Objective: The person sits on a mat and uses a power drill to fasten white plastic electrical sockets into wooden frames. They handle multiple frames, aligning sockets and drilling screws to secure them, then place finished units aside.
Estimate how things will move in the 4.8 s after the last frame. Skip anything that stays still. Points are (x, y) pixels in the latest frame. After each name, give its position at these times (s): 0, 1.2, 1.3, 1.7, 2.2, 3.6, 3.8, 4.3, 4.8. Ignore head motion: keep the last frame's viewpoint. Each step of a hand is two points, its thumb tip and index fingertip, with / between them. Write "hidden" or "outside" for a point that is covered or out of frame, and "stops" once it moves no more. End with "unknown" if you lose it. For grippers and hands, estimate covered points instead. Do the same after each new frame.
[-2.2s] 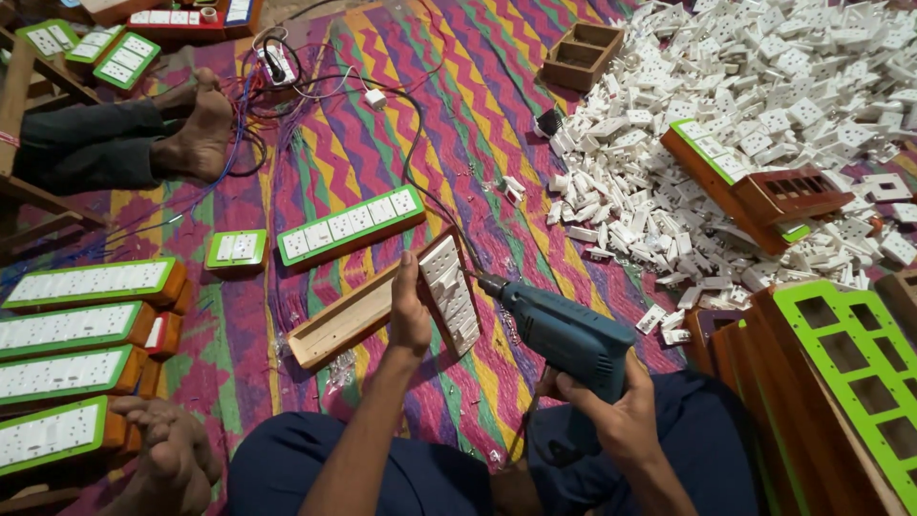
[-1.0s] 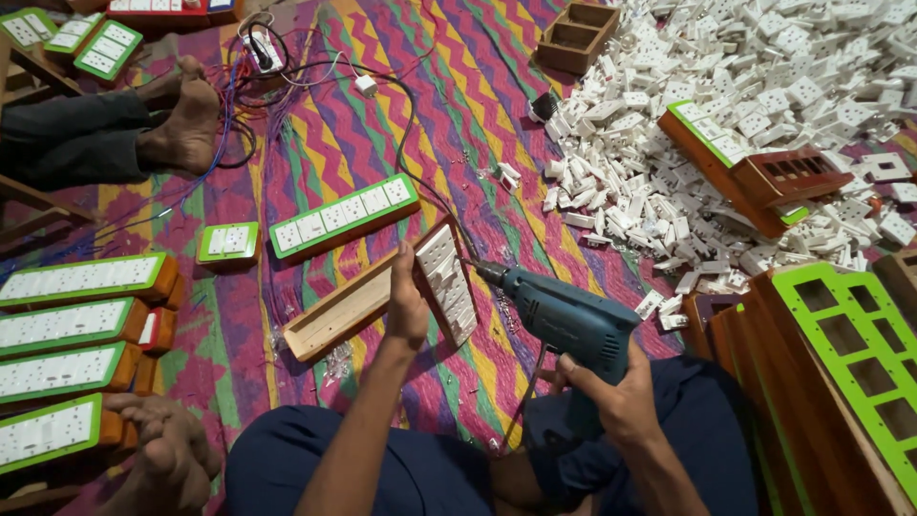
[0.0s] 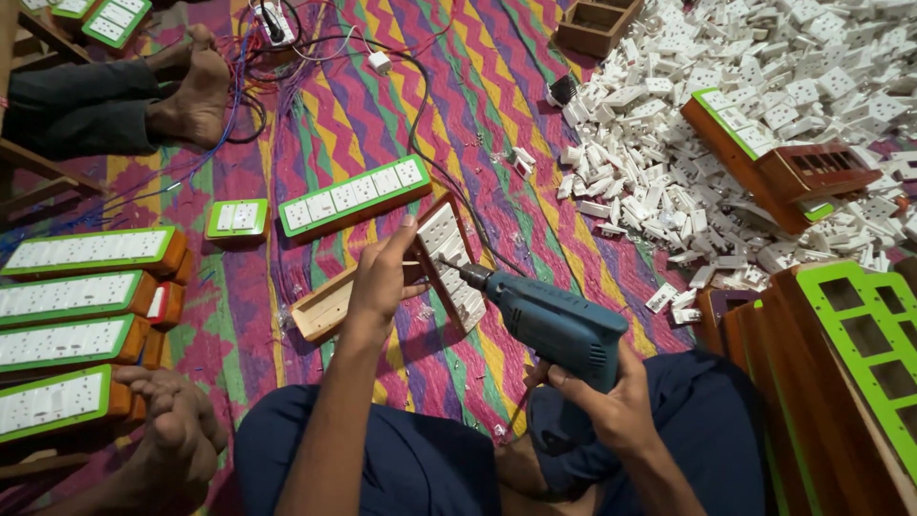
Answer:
teal power drill: (562, 325) (557, 328) (557, 328) (557, 328) (550, 332) (574, 315) (575, 312) (557, 328) (556, 329)
right hand: (555, 376)/(561, 334) (552, 377)/(562, 333) (552, 378)/(559, 334) (549, 377)/(559, 336) (540, 385)/(551, 344) (565, 359)/(580, 319) (565, 358)/(578, 318) (556, 379)/(563, 332) (554, 376)/(562, 330)

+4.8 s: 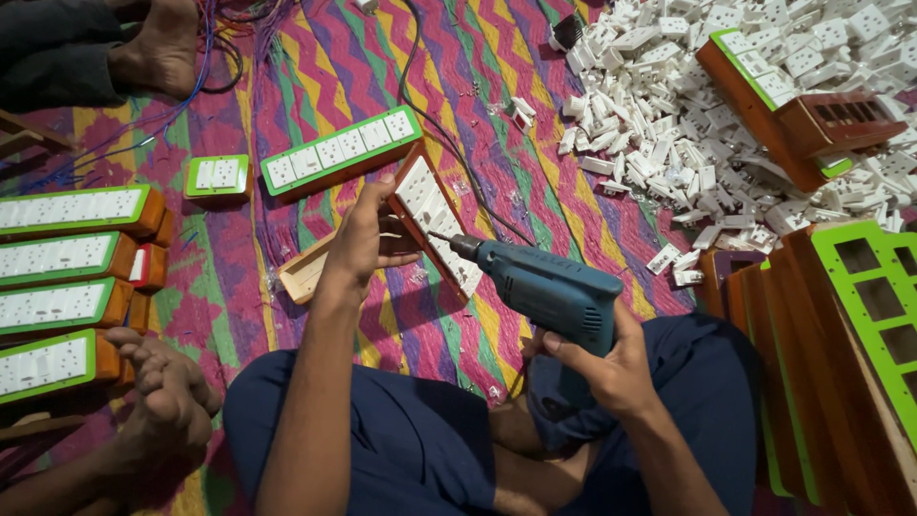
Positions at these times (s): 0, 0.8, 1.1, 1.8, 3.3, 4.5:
teal power drill: (553, 292) (555, 290) (553, 291) (577, 278) (563, 270) (566, 271)
left hand: (383, 180)/(414, 208) (385, 180)/(418, 212) (387, 181)/(414, 213) (375, 165)/(423, 180) (365, 178)/(433, 178) (370, 183)/(423, 172)
right hand: (550, 341)/(559, 293) (552, 339)/(559, 294) (547, 339)/(551, 297) (570, 322)/(581, 279) (557, 307)/(561, 284) (562, 305)/(568, 272)

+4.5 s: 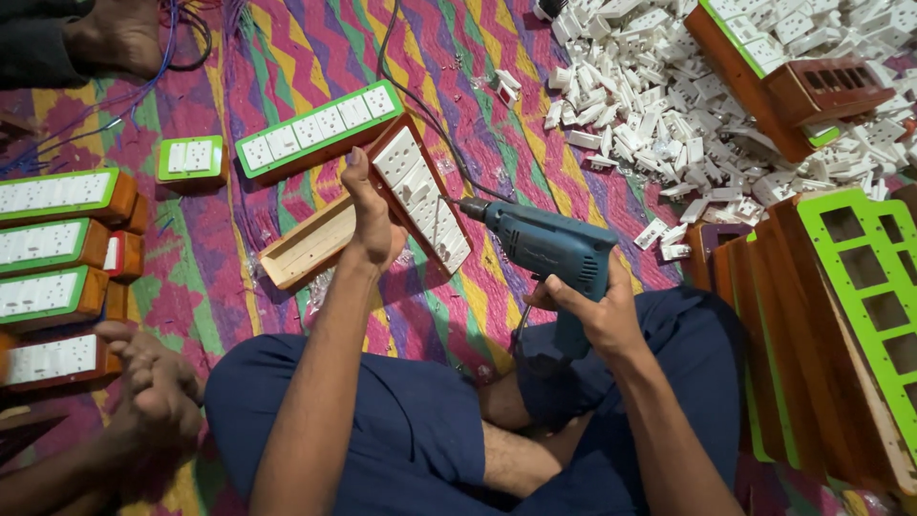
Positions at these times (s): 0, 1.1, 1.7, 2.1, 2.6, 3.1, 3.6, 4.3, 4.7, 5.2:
teal power drill: (553, 245) (549, 250) (540, 254) (544, 252) (581, 241) (696, 201) (672, 211) (564, 225) (558, 234) (543, 242)
red-brown panel with white sockets: (420, 198) (418, 198) (419, 196) (419, 197) (404, 204) (408, 324) (415, 313) (403, 276) (394, 315) (428, 290)
left hand: (350, 159)/(406, 148) (348, 154)/(414, 158) (346, 159)/(408, 149) (347, 155)/(414, 164) (283, 168)/(350, 142) (340, 272)/(375, 299) (344, 260)/(408, 310) (326, 234)/(369, 239) (359, 246)/(387, 270) (324, 214)/(423, 271)
right hand: (549, 279)/(556, 247) (548, 283)/(555, 249) (531, 292)/(551, 252) (537, 287)/(553, 252) (585, 266)/(575, 245) (708, 239)/(688, 225) (682, 238)/(659, 229) (574, 231)/(550, 236) (570, 237)/(554, 246) (482, 343)/(491, 292)

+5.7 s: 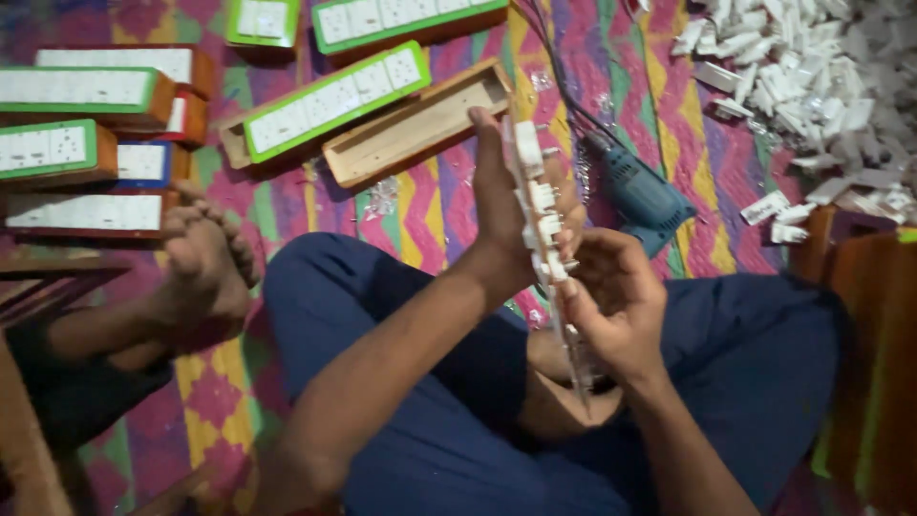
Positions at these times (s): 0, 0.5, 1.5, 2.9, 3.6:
red-brown panel with white sockets: (547, 244) (566, 250) (575, 267) (588, 199) (591, 215)
left hand: (467, 121)/(531, 195) (514, 136)/(579, 195) (588, 225)/(583, 246) (610, 171)/(609, 178) (630, 169)/(646, 193)
right hand: (563, 281)/(581, 231) (589, 261)/(582, 241) (604, 251)/(605, 239) (585, 151)/(591, 150) (619, 188)/(625, 180)

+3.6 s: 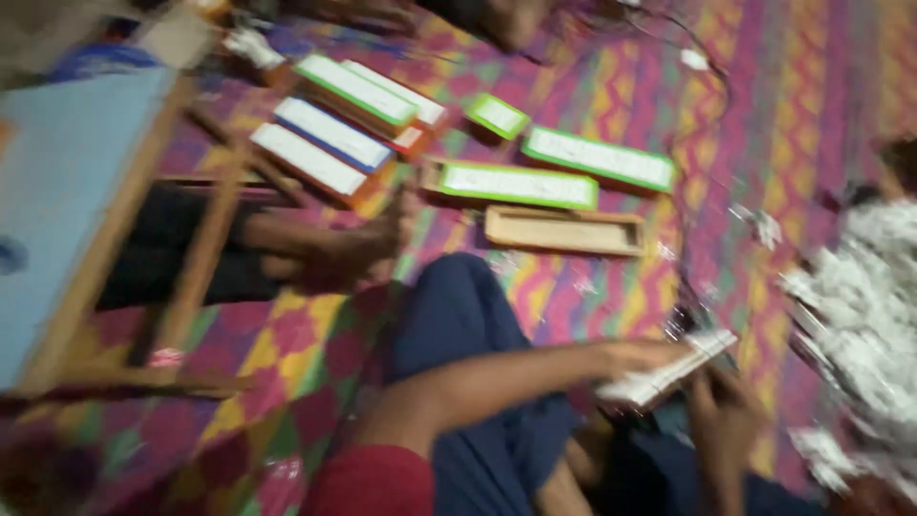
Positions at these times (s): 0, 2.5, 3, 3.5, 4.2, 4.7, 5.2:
red-brown panel with white sockets: (668, 373) hidden hidden (708, 331) (701, 339) stops

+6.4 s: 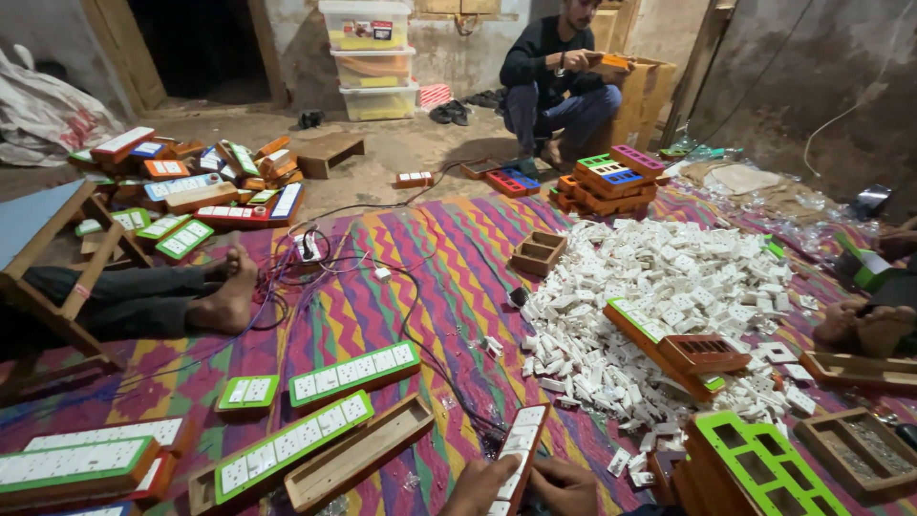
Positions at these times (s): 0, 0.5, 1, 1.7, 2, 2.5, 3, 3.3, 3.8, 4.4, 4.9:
teal power drill: hidden hidden (534, 473) (545, 454) (547, 455) (533, 464) (533, 464) (532, 464) (537, 466) stops
red-brown panel with white sockets: (516, 462) (500, 474) (435, 421) (414, 424) (429, 424) (430, 428) (432, 430) (432, 430) (435, 432) stops
left hand: (517, 452)/(521, 470) (512, 448)/(493, 457) (452, 421)/(443, 406) (418, 398)/(420, 389) (429, 403)/(436, 408) (436, 406)/(432, 446) (437, 407)/(437, 442) (437, 408)/(440, 438) (442, 412)/(449, 423) (444, 414)/(446, 441) (444, 406)/(441, 402)
right hand: (527, 466)/(523, 455) (535, 445)/(534, 451) (522, 495)/(570, 481) (536, 479)/(530, 472) (553, 502)/(544, 477) (535, 512)/(530, 488) (534, 513)/(530, 488) (533, 513)/(529, 489) (537, 510)/(535, 490) (541, 515)/(540, 493) (534, 510)/(536, 480)

